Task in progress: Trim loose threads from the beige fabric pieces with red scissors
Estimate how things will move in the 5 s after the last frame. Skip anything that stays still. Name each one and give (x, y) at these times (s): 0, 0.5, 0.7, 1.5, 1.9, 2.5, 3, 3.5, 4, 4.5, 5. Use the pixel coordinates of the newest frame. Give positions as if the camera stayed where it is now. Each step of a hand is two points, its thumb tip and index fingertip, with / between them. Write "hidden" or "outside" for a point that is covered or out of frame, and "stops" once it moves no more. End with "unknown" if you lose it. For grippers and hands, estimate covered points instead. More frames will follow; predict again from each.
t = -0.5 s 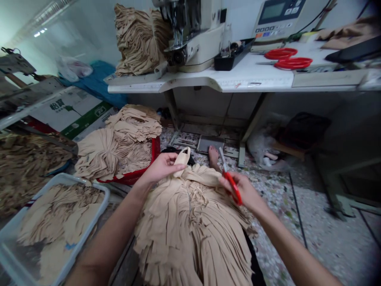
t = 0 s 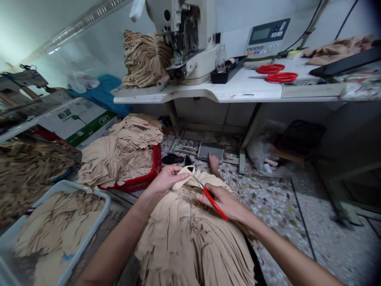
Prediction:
red-handled scissors: (208, 195) (209, 196) (211, 199) (235, 191) (234, 189) (223, 193) (226, 197) (218, 200) (217, 198) (216, 198) (229, 188)
tied bundle of beige fabric pieces: (193, 230) (195, 233) (195, 233) (194, 231) (193, 238) (196, 233) (196, 236) (196, 235) (196, 236) (197, 237) (194, 235)
left hand: (190, 175)/(191, 175) (193, 178)/(193, 178) (195, 180)/(194, 180) (168, 186)/(162, 189) (200, 189)/(203, 189) (198, 176)/(194, 171) (203, 184)/(201, 184) (202, 183)/(201, 182) (202, 184)/(202, 183) (203, 190)/(200, 190) (176, 196)/(174, 199)
right hand: (199, 197)/(208, 199) (200, 203)/(213, 205) (200, 201)/(209, 204) (223, 195)/(233, 201) (222, 193)/(232, 199) (211, 198)/(223, 203) (215, 200)/(227, 202) (210, 202)/(219, 201) (207, 200)/(220, 202) (208, 205)/(219, 203) (218, 192)/(230, 197)

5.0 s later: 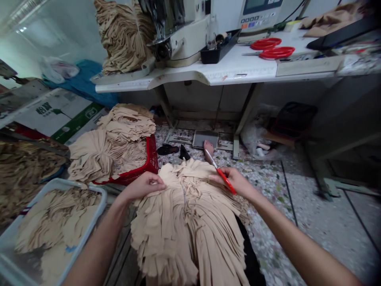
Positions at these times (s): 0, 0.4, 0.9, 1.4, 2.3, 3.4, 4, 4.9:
red-handled scissors: (221, 174) (231, 174) (233, 181) (227, 182) (206, 184) (203, 183) (216, 174) (147, 185)
tied bundle of beige fabric pieces: (188, 221) (188, 221) (191, 220) (189, 218) (187, 220) (189, 220) (190, 220) (194, 214)
left hand: (168, 186)/(167, 189) (175, 170)/(175, 170) (186, 169)/(183, 170) (165, 178)/(159, 184) (186, 171)/(185, 174) (191, 174)/(190, 174) (188, 198)/(186, 196) (164, 229)/(176, 211)
right hand: (210, 179)/(222, 183) (221, 179)/(229, 184) (222, 186)/(233, 189) (216, 187)/(228, 190) (196, 190)/(208, 185) (193, 188)/(205, 188) (204, 180)/(214, 183) (145, 189)/(153, 187)

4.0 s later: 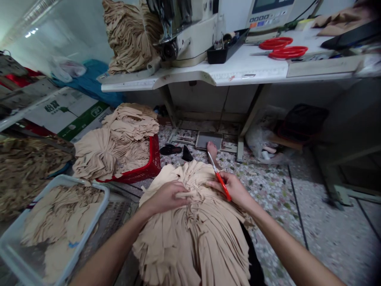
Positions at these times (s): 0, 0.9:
red-handled scissors: (220, 177) (149, 186)
left hand: (190, 201)/(188, 199) (165, 233)/(177, 214)
right hand: (207, 183)/(217, 187) (146, 190)/(155, 188)

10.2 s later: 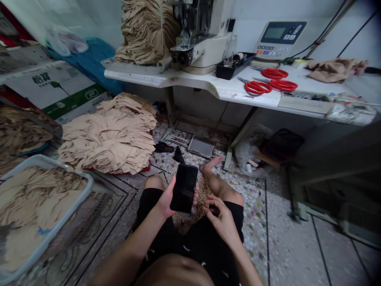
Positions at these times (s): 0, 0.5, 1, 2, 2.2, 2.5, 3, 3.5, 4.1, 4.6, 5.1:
black smartphone: (184, 188) (188, 191) (187, 192) (192, 178) (193, 176) (194, 175) (194, 173) (193, 172) (194, 172) (210, 169) (240, 169)
left hand: (176, 176)/(195, 181) (180, 177)/(198, 182) (180, 178)/(198, 184) (183, 166)/(201, 170) (184, 164)/(203, 169) (185, 163)/(204, 168) (185, 160)/(205, 166) (184, 159)/(204, 165) (185, 159)/(204, 164) (201, 155)/(224, 160) (232, 153)/(253, 161)
right hand: (206, 207)/(205, 204) (191, 200)/(203, 177) (207, 189)/(208, 181) (198, 207)/(199, 193) (197, 208)/(198, 194) (196, 208)/(198, 194) (197, 208)/(198, 195) (197, 209)/(199, 197) (199, 208)/(201, 196) unknown

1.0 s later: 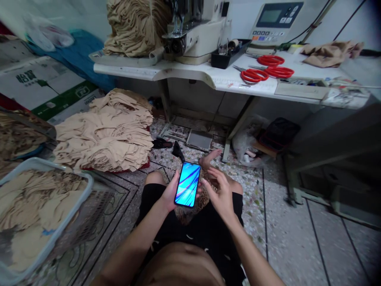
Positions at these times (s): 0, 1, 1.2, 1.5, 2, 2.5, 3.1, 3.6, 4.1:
black smartphone: (188, 184) (192, 171) (193, 169) (194, 167) (193, 166) (193, 165) (193, 165) (209, 160) (238, 158)
left hand: (180, 171)/(198, 176) (182, 160)/(200, 163) (183, 158)/(202, 161) (184, 156)/(203, 160) (184, 154)/(204, 158) (183, 152)/(203, 157) (184, 153)/(203, 156) (199, 148)/(223, 151) (230, 143)/(251, 150)
right hand: (206, 180)/(208, 172) (199, 198)/(200, 185) (198, 199)/(199, 186) (197, 199)/(198, 186) (198, 199)/(199, 186) (198, 200)/(199, 188) (200, 198)/(202, 187) unknown

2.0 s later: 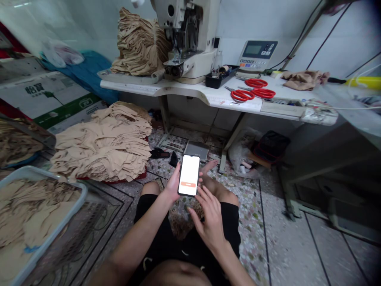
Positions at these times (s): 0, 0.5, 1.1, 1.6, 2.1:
black smartphone: (189, 176) (189, 174) (189, 174) (203, 170) (230, 168)
left hand: (180, 164)/(199, 168) (180, 162)/(198, 166) (181, 162)/(199, 166) (195, 158)/(216, 161) (222, 154)/(241, 160)

